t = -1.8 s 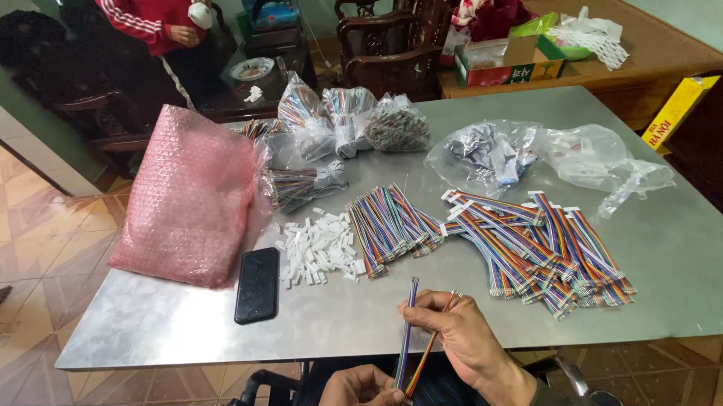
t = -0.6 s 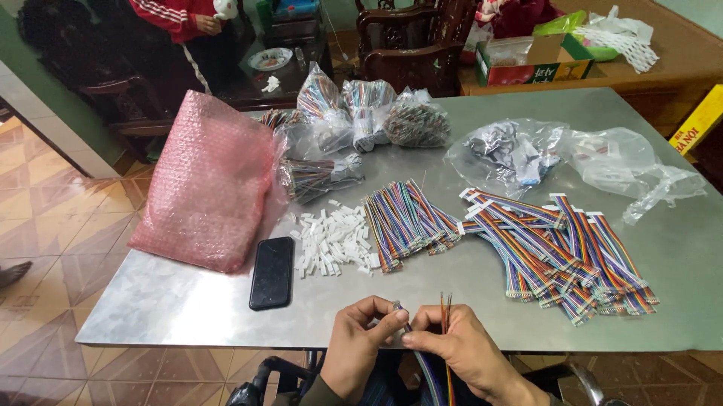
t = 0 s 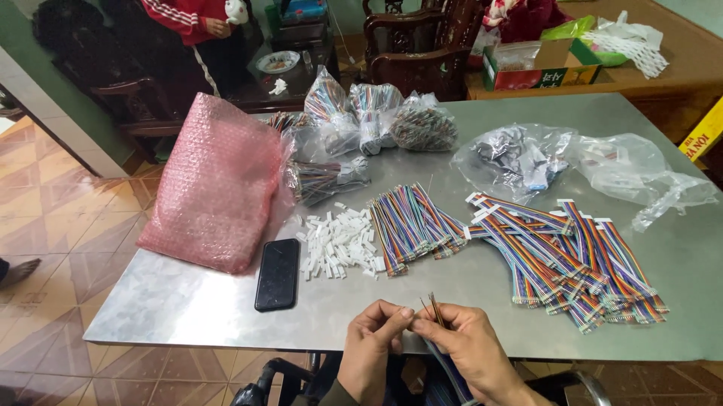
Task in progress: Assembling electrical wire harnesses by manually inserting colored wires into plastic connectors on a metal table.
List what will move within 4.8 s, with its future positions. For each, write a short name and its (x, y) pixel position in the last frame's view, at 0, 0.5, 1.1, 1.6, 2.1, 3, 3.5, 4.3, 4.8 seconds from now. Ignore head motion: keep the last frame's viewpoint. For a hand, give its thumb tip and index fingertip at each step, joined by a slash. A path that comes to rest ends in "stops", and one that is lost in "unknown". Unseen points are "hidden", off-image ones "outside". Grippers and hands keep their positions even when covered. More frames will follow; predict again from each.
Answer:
rainbow ribbon cable: (443, 356) (460, 348) (437, 309) (429, 312) (429, 315) (426, 315) (428, 318) (419, 314) (418, 311)
left hand: (412, 309)/(405, 324) (373, 281)/(368, 282) (397, 310)/(400, 313) (401, 307)/(409, 297) (403, 309)/(410, 298) (404, 320)/(411, 304) (403, 317)/(411, 304) (405, 315)/(412, 303) (407, 310)/(408, 323)
right hand: (410, 321)/(416, 330) (422, 313)/(428, 322) (420, 316)/(419, 325) (413, 323)/(416, 334) (412, 323)/(423, 338) (415, 323)/(423, 340) (413, 327)/(416, 337) (411, 321)/(415, 335) (409, 317)/(414, 334)

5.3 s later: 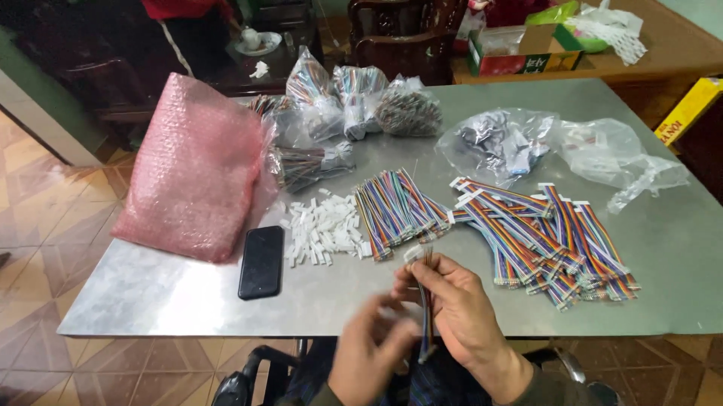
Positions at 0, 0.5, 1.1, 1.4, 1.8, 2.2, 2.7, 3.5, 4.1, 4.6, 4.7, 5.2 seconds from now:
rainbow ribbon cable: (426, 304) (400, 293) (412, 315) (413, 329) (414, 362) (428, 364) (439, 346) (441, 352) (444, 354) (422, 324) (423, 324) (412, 318)
white plastic connector: (413, 253) (387, 225) (412, 251) (412, 270) (393, 308) (393, 325) (389, 311) (395, 305) (398, 302) stops
left hand: (419, 326)/(407, 311) (410, 327)/(402, 340) (419, 359)/(407, 367) (420, 380)/(407, 386) (404, 314)/(395, 300) (399, 309)/(388, 322) (392, 314)/(398, 309) (391, 303)/(397, 296) (399, 310)/(400, 295) (398, 307)/(398, 296) stops
right hand: (417, 270)/(412, 272) (400, 320)/(403, 324) (414, 302)/(418, 306) (418, 292)/(419, 296) (396, 325)/(414, 333) (398, 326)/(413, 335) (411, 299)/(412, 310) (408, 306)/(406, 316) (410, 303)/(410, 315) (407, 304)/(410, 320) (406, 304)/(409, 321) (403, 304)/(405, 318)

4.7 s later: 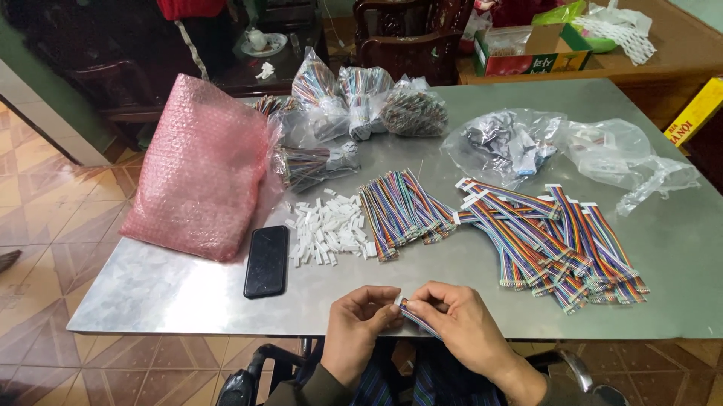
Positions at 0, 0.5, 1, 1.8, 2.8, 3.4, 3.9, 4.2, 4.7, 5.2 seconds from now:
rainbow ribbon cable: (424, 323) (413, 316) (405, 302) (434, 305) (451, 237) (479, 269) stops
white plastic connector: (399, 299) (398, 298) (391, 293) (394, 280) (394, 146) (444, 227) stops
rainbow ribbon cable: hidden hidden hidden hidden hidden (387, 273) (396, 275) (406, 281) (421, 301) (421, 324)
left hand: (400, 305)/(400, 295) (400, 302)/(400, 292) (387, 292)/(388, 307) (385, 283)/(385, 297) (393, 292)/(392, 298) (397, 304)/(393, 304) (396, 315)/(393, 328) (399, 317)/(397, 329) (409, 347)/(405, 355) unknown
right hand: (406, 303)/(410, 320) (404, 303)/(405, 317) (402, 307)/(408, 321) (412, 292)/(419, 299) (432, 199)/(443, 201) (405, 308)/(406, 285) (395, 309)/(400, 318) (392, 311)/(388, 306) (402, 303)/(412, 309) (407, 294)/(425, 304)

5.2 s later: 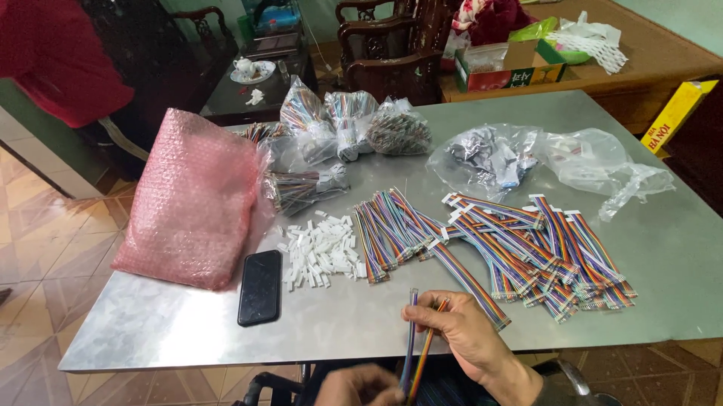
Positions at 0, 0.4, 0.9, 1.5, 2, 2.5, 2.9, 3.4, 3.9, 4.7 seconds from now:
rainbow ribbon cable: (417, 344) (418, 380) (431, 356) (437, 340) (442, 342) (409, 321) (409, 322) (410, 323) (407, 319) (407, 315)
right hand: (401, 314)/(419, 323) (387, 354)/(409, 359) (394, 327)/(403, 338) (403, 321)/(408, 329) (404, 321)/(411, 330) (401, 327)/(401, 337) (401, 329)/(401, 341) (403, 331)/(410, 343) (398, 329)/(402, 341) (399, 324)/(403, 337)

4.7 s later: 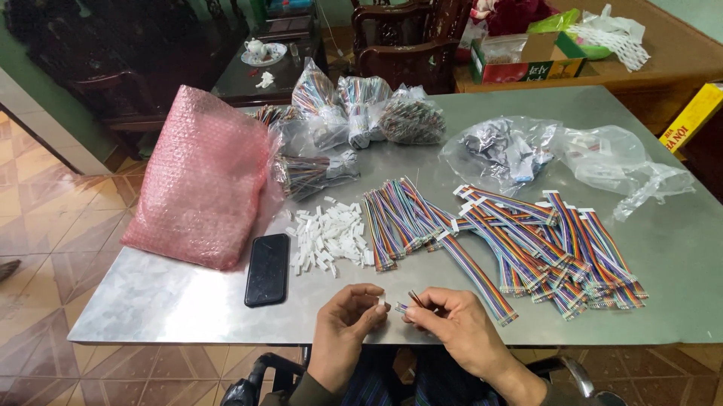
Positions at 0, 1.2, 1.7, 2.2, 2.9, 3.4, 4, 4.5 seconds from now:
rainbow ribbon cable: (413, 303) (411, 311) (416, 311) (413, 312) (421, 315) (448, 346) (415, 315) (435, 345)
white plastic connector: (382, 302) (395, 306) (401, 312) (396, 311) (400, 308) (402, 311) (401, 308) (398, 302)
left hand: (386, 307)/(383, 292) (392, 304)/(398, 295) (397, 317)/(403, 301) (396, 316)/(402, 303) (398, 313)/(401, 302) (397, 314)/(403, 304) (394, 304)/(399, 311) (394, 301)/(392, 319)
right hand: (404, 311)/(408, 324) (404, 314)/(410, 328) (412, 318)/(421, 332) (407, 321)/(414, 332) (405, 320)/(408, 330) stops

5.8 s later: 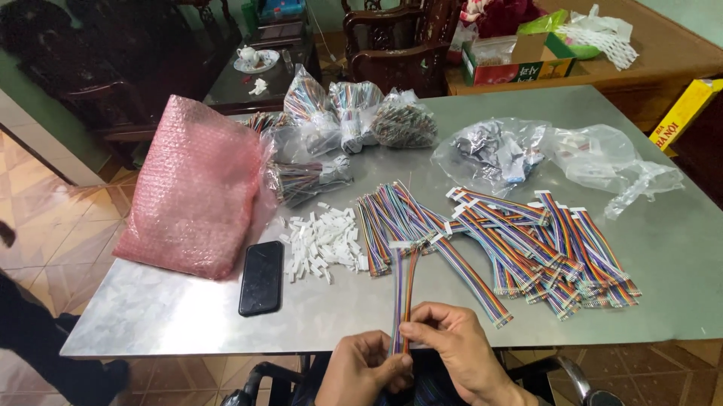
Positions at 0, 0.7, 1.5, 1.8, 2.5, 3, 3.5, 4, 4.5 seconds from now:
rainbow ribbon cable: (402, 302) (409, 344) (426, 369) (437, 358) (429, 367) (433, 368) (437, 367) (409, 333) (427, 348)
white plastic connector: (400, 245) (389, 292) (382, 332) (373, 321) (383, 318) (387, 319) (391, 319) (391, 315) (393, 313)
left hand: (412, 355)/(397, 365) (396, 345)/(375, 321) (394, 318)/(384, 326) (391, 325)/(389, 314) (378, 315)/(380, 306) (382, 314)/(385, 311) (388, 328)/(390, 313) (393, 321)/(391, 312) (391, 320)/(391, 311)
right hand: (399, 327)/(406, 335) (400, 312)/(410, 322) (393, 331)/(400, 341) (399, 318)/(402, 327) stops

